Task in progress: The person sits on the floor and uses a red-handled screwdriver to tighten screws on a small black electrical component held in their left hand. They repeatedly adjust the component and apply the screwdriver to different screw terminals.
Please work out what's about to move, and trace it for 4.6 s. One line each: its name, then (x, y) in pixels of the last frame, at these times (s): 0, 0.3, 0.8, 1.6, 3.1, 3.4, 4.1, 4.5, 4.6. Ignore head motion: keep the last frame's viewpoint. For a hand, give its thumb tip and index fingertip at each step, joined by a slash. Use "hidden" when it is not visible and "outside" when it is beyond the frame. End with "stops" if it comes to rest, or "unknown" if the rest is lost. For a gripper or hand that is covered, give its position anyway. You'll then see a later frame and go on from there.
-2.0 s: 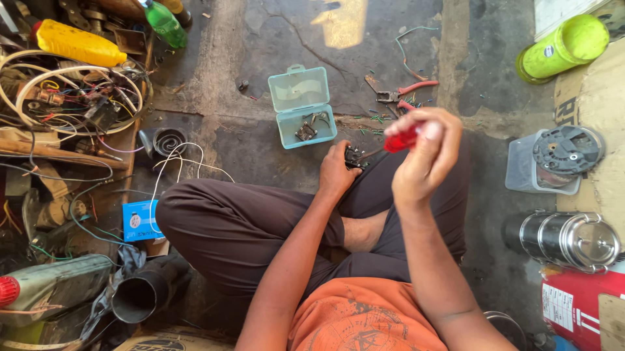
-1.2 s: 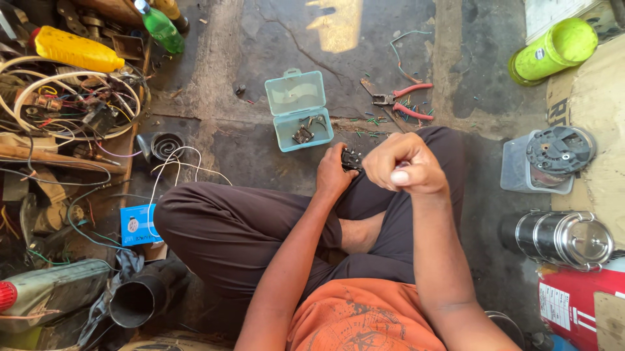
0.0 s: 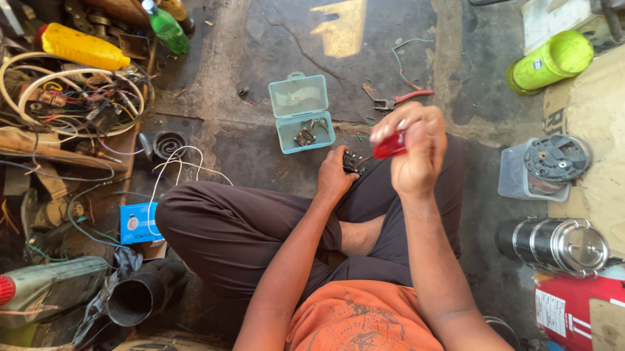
red-handled screwdriver: (383, 150) (406, 143) (403, 141) (395, 134) (413, 142) (414, 145) (415, 152) stops
right hand: (422, 129)/(405, 132) (447, 120)/(415, 128) (445, 112)/(402, 125) (440, 111)/(413, 118) (472, 131)/(415, 137) (469, 134)/(416, 140) (470, 142)/(419, 148) (466, 144)/(417, 150) (468, 147)/(418, 152)

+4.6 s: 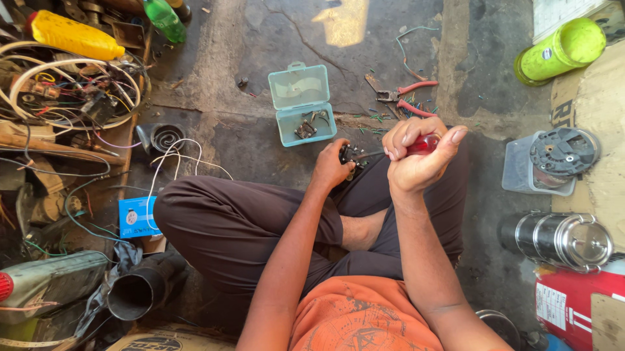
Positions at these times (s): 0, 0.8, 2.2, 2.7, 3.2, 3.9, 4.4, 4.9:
red-handled screwdriver: (410, 147) (408, 151) (384, 168) (397, 160) (418, 148) (400, 156) (405, 165) (406, 158)
black electrical component body: (352, 158) (351, 161) (354, 168) (358, 164) (360, 166) stops
left hand: (354, 165)/(347, 142) (352, 166)/(346, 145) (356, 181)/(349, 152) (360, 176)/(353, 146) (362, 179)/(356, 149) (363, 180)/(357, 149) (358, 171)/(358, 150) (354, 171)/(358, 149)
right hand: (468, 135)/(414, 142) (461, 139)/(410, 146) (407, 157)/(396, 156) (429, 143)/(420, 137) (432, 136)/(416, 142) (428, 138)/(403, 148) (448, 148)/(414, 160) (437, 144)/(418, 146)

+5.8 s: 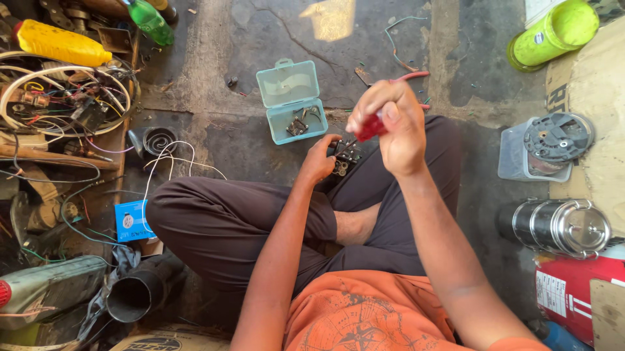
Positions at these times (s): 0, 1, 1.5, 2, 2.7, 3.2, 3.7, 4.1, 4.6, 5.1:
red-handled screwdriver: (366, 132) (371, 134) (376, 133) (365, 138) (358, 137) (365, 138) (354, 143) (361, 133) (358, 134) (350, 133)
right hand: (390, 106)/(376, 113) (400, 120)/(391, 111) (402, 112)/(390, 113) (367, 116)/(356, 135) (366, 106)/(351, 118) (372, 117)/(356, 134) (355, 126)/(343, 137) (371, 105)/(356, 125) (362, 112)/(353, 129) (364, 115)/(346, 127)

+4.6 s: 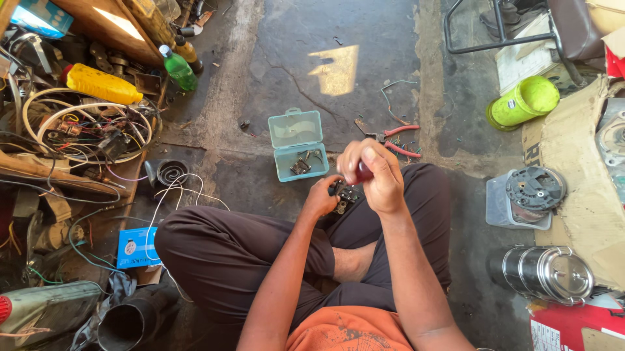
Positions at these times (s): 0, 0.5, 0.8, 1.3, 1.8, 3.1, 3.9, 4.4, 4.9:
red-handled screwdriver: (362, 173) (355, 171) (359, 173) (368, 168) (363, 169) (353, 170) (372, 163) (368, 169) (367, 167)
right hand: (368, 153)/(358, 168) (369, 156)/(352, 165) (372, 162)/(364, 153) (390, 154)/(377, 150) (385, 153)/(359, 159) (380, 154)/(361, 155) (405, 140)/(373, 143) (404, 158)/(365, 154) (348, 172)/(357, 168)

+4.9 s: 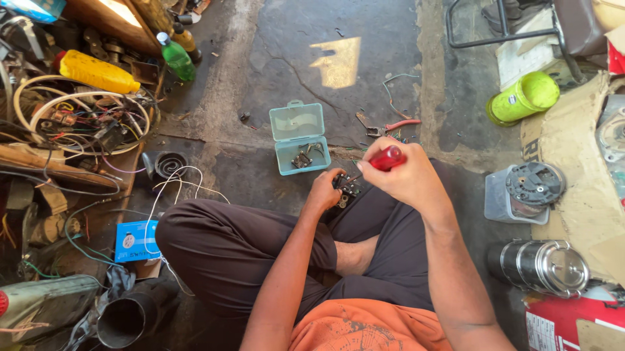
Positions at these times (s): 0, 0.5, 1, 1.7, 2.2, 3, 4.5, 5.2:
red-handled screwdriver: (381, 163) (383, 171) (384, 177) (384, 165) (386, 169) (362, 126) stops
left hand: (342, 189)/(345, 170) (341, 192)/(344, 170) (334, 191)/(343, 170) (330, 182)/(340, 170) (336, 179)/(341, 170) (353, 189)/(335, 174) (345, 192)/(336, 175) (346, 192)/(336, 177)
right hand: (362, 168)/(370, 164) (352, 176)/(358, 169) (348, 173)/(359, 172) (353, 168)/(359, 160) (351, 169)/(358, 168) (366, 134)/(380, 135) (347, 191)/(343, 160) (348, 185)/(344, 163)

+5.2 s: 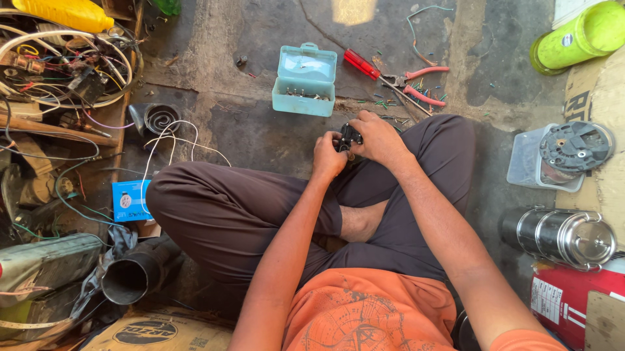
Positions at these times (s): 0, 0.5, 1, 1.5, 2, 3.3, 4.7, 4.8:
red-handled screwdriver: (377, 77) (377, 77) (377, 77) (377, 77) (377, 77) (428, 78) (467, 115) (462, 116)
black electrical component body: (348, 140) (349, 141) (350, 142) (351, 143) (351, 143) (354, 143) (303, 110) (297, 113)
small square black cover piece: hidden hidden (327, 137) (293, 103) (293, 103) (293, 103) hidden hidden
black terminal piece with metal contacts: hidden hidden (359, 118) (323, 92) (305, 110) (305, 110) hidden hidden
left hand: (350, 152)/(339, 135) (349, 150)/(340, 133) (333, 136)/(325, 124) (323, 138)/(312, 118) (332, 136)/(317, 114) (359, 151)/(347, 131) (285, 99)/(299, 99) (278, 99)/(299, 101)
right hand: (352, 146)/(349, 121) (353, 146)/(348, 122) (357, 131)/(357, 108) (320, 102)/(319, 81) (334, 80)/(332, 69) (422, 81)/(446, 56) (463, 112)/(532, 98) (456, 114)/(527, 98)

